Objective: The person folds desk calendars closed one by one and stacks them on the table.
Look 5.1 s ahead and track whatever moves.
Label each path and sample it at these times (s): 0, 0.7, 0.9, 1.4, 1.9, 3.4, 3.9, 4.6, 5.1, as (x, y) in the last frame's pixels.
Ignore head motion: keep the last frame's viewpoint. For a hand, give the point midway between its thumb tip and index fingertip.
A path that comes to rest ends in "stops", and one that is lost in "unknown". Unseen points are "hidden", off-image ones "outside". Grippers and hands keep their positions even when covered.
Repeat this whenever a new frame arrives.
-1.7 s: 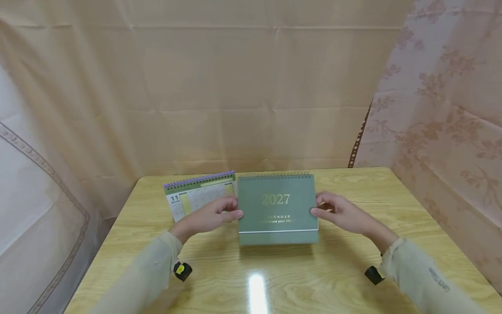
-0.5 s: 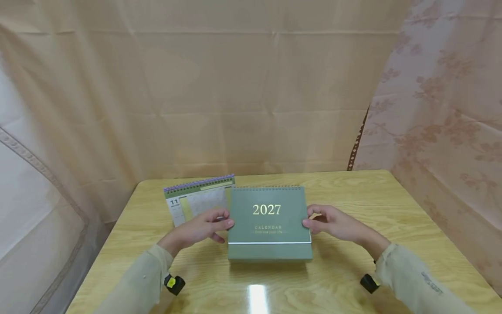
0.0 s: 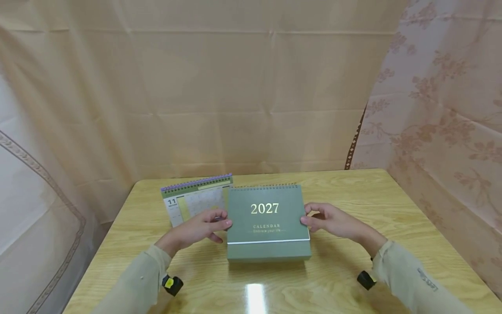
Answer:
left hand: (230, 224) (232, 225) (232, 225) (233, 221) (237, 221) (235, 206) (234, 210) stops
right hand: (304, 221) (306, 221) (305, 221) (303, 220) (301, 218) (300, 205) stops

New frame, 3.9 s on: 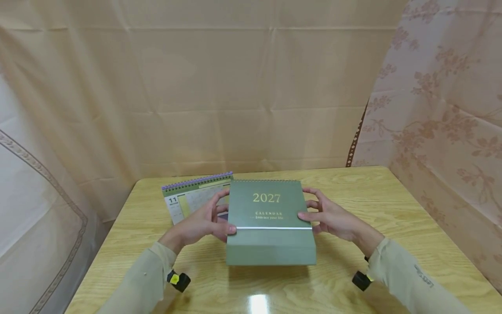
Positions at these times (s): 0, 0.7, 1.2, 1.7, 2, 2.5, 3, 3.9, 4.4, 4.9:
green 2027 desk calendar: (269, 221) (270, 223) (271, 223) (272, 223) (272, 224) (273, 226) (271, 229) (279, 231) (279, 233) (278, 235)
left hand: (234, 207) (235, 211) (236, 209) (237, 209) (239, 210) (239, 214) (239, 216) (247, 218) stops
right hand: (300, 202) (300, 202) (301, 202) (302, 202) (303, 203) (302, 204) (302, 208) (306, 210) stops

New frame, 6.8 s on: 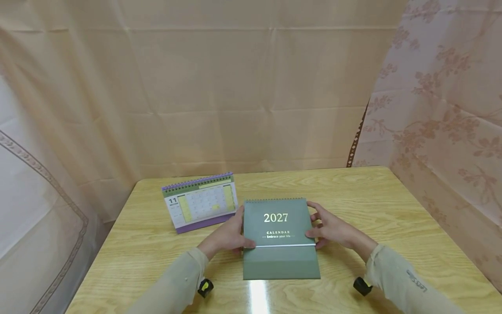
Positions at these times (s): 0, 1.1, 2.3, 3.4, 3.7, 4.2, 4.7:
left hand: (254, 223) (254, 230) (256, 233) (252, 235) stops
right hand: (305, 217) (304, 223) (304, 224) stops

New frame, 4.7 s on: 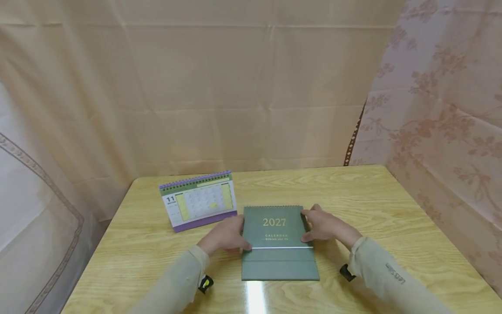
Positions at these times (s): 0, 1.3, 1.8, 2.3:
left hand: (251, 235) (179, 195) (155, 180) (160, 187)
right hand: (302, 225) (271, 193) (252, 177) (227, 171)

